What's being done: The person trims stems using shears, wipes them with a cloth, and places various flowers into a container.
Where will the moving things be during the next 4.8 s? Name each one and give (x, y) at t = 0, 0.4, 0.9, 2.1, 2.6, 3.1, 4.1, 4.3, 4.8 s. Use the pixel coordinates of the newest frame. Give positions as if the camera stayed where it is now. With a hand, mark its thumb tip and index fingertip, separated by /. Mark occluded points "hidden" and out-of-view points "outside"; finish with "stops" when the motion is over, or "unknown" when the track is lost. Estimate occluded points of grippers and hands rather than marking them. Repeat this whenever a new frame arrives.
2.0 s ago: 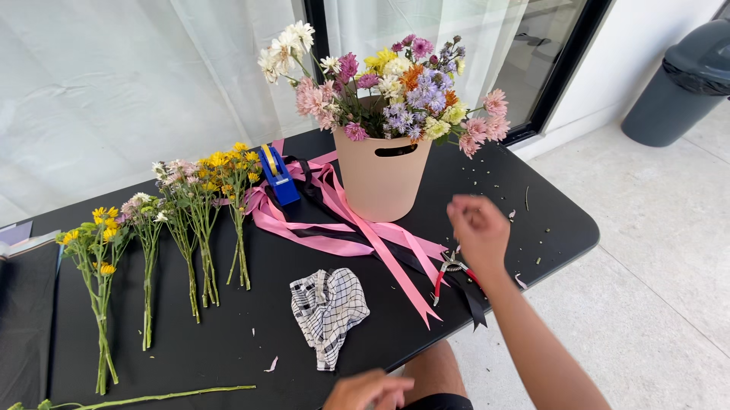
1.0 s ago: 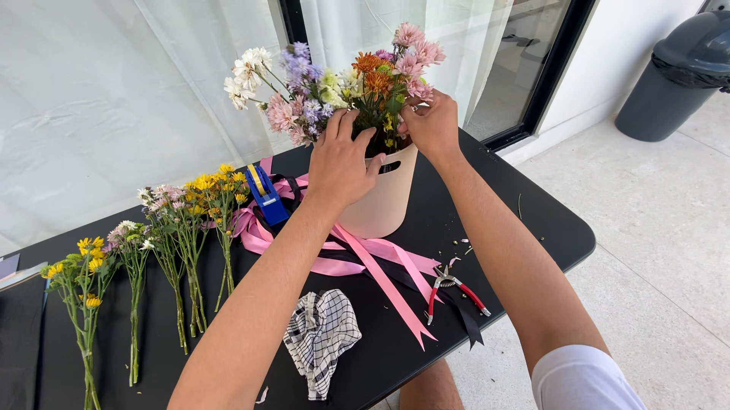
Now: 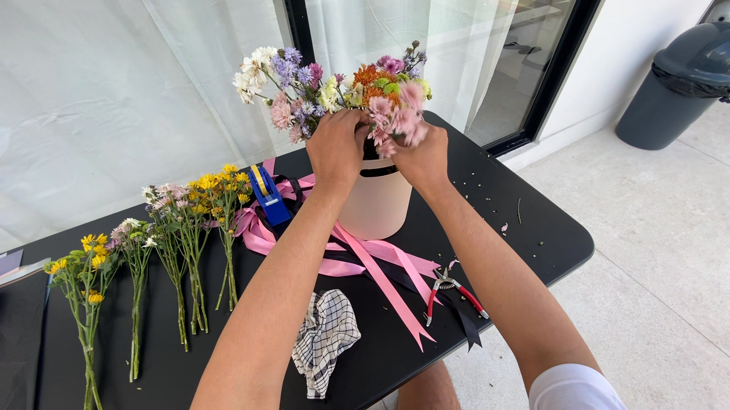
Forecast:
pink chrysanthemum stem: (399, 121) (380, 98) (417, 59) (449, 36) (424, 30) (429, 25) (518, 57) (559, 190) (689, 381)
left hand: (368, 128)/(365, 122) (365, 125)/(358, 122) (365, 136)/(370, 127) (368, 137)/(366, 125) (380, 147)/(371, 149) (380, 144)/(376, 154) (397, 239)/(406, 218) (478, 362)/(495, 327) outside
right hand: (395, 137)/(403, 147) (389, 127)/(378, 122) (395, 82)/(403, 97) (451, 16)/(455, 23) (419, 29)/(426, 37) (424, 13)/(426, 28) outside/(527, 31) (569, 121)/(558, 146) (676, 325)/(656, 336)

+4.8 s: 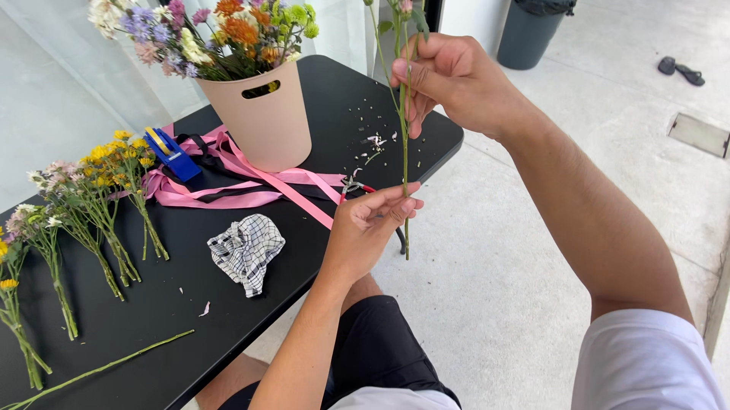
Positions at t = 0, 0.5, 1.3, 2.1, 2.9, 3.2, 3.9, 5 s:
pink chrysanthemum stem: (403, 97) (405, 95) (430, 112) (431, 125) (413, 147) (302, 196) (32, 349) outside
black-and-white checked cloth: (246, 251) (246, 251) (246, 251) (246, 251) (246, 251) (246, 251) (231, 244) (270, 347)
left hand: (412, 204)/(419, 190) (426, 195)/(427, 181) (442, 198)/(445, 185) (441, 210)/(445, 199) (419, 224)/(422, 215) (331, 280)/(337, 271) (151, 380)/(147, 358) (113, 350)/(105, 330)
right hand: (393, 69)/(396, 88) (473, 191)/(476, 137) (453, 267)/(476, 198) (453, 257)/(467, 211) (435, 264)/(441, 218) (389, 298)/(377, 277) (243, 255)/(235, 236) (290, 354)/(261, 337)

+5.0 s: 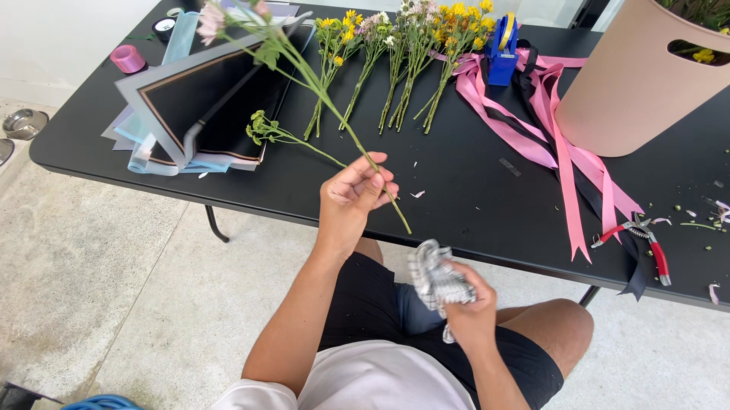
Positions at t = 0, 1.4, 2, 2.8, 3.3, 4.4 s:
pink chrysanthemum stem: (323, 100) (398, 114) (432, 112) (439, 123) (443, 119) (382, 120)
black-and-white checked cloth: (439, 279) (448, 252) (471, 238) (487, 245) (437, 275) (465, 218)
left hand: (383, 177)/(387, 157) (431, 202)/(433, 180) (458, 206)/(456, 182) (450, 206)/(451, 184) (445, 206)/(439, 184) (423, 190)/(423, 179)
right hand: (442, 299)/(440, 265) (431, 261)/(442, 247) (442, 248)/(462, 227) (460, 256)/(481, 235) (425, 286)/(435, 267) (465, 236)/(477, 205)

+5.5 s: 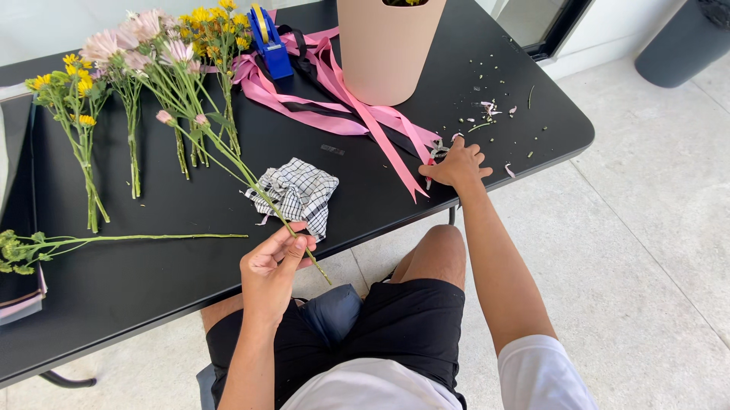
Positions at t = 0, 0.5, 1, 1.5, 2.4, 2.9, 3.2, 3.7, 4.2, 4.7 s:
pink chrysanthemum stem: (234, 159) (231, 154) (335, 94) (386, 90) (381, 91) (370, 77) (335, 131) (302, 161) (294, 198) (129, 198)
red-handled pruning shears: (437, 156) (477, 133) (461, 195) (473, 190) (473, 171) (475, 134) (464, 144) (469, 146) stops
left hand: (304, 238)/(303, 223) (309, 227)/(307, 211) (400, 134)/(397, 133) (439, 118)/(436, 116) (440, 119)/(435, 115) (413, 141)/(411, 129) (392, 194)/(388, 178) (362, 230)/(364, 216) (335, 271)/(335, 259) (273, 312)/(276, 293)
right hand: (415, 171)/(458, 141) (460, 140)/(477, 109) (446, 205)/(455, 168) (458, 196)/(467, 166) (465, 177)/(466, 155) (472, 146)/(494, 121) (458, 148)/(474, 130) (399, 171)/(397, 164) (319, 259)/(315, 253) (208, 223)/(208, 223)

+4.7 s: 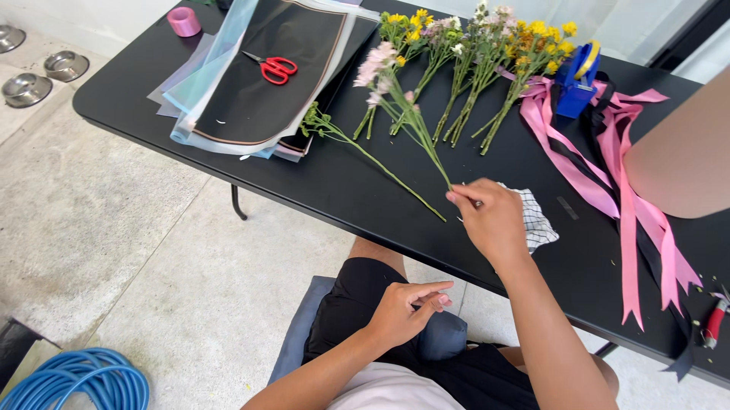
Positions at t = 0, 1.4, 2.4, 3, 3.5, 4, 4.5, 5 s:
pink chrysanthemum stem: (424, 139) (378, 137) (396, 164) (404, 164) stops
beige bucket of flowers: (690, 154) (690, 154) (690, 154) (690, 154) (690, 154) (690, 154) (690, 154) (721, 140)
left hand: (440, 296)/(452, 285) (400, 288)/(410, 281) (409, 292)/(418, 286) (415, 294)/(423, 287) (449, 228)/(456, 220) (453, 204)/(460, 202) stops
right hand: (450, 194)/(449, 193) (408, 172)/(406, 176) (423, 194)/(421, 187) (503, 187)/(504, 179) (556, 240)/(552, 239) (557, 245)/(552, 244) (554, 242)/(551, 240) outside

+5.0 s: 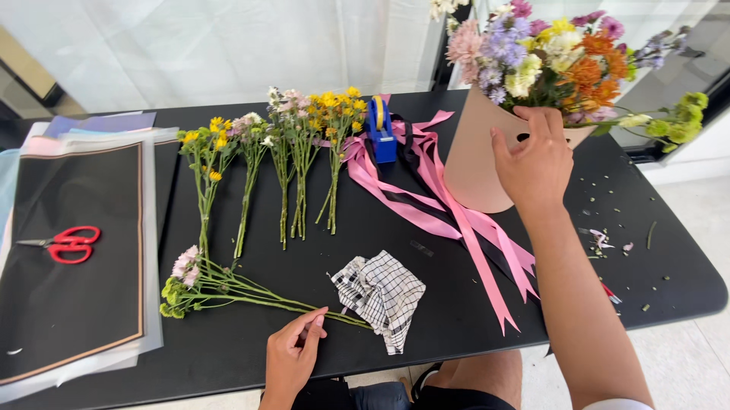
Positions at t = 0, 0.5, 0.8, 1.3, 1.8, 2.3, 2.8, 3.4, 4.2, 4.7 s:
beige bucket of flowers: (493, 154) (500, 154) (508, 161) (527, 164) stops
white chrysanthemum stem: (447, 8) (447, 8) (447, 8) (447, 8) (447, 8) (630, 72) (632, 51) (662, 4) (661, 7) (606, 7)
left hand: (321, 321)/(328, 310) (322, 321)/(328, 308) (322, 319)/(328, 309) (316, 317)/(322, 308) (312, 323)/(317, 315) (315, 321)/(320, 312) (316, 321)/(321, 310) (340, 318)/(344, 301) (602, 115)/(595, 100) (575, 101)/(605, 69)
right hand: (497, 131)/(516, 115) (511, 118)/(512, 133) (541, 132)/(558, 153) (631, 125)/(651, 115) (669, 143)/(696, 154) (671, 105)/(712, 83) (684, 70)/(691, 63) (684, 35)/(665, 28) (709, 26)/(716, 27) (658, 41)/(671, 24)

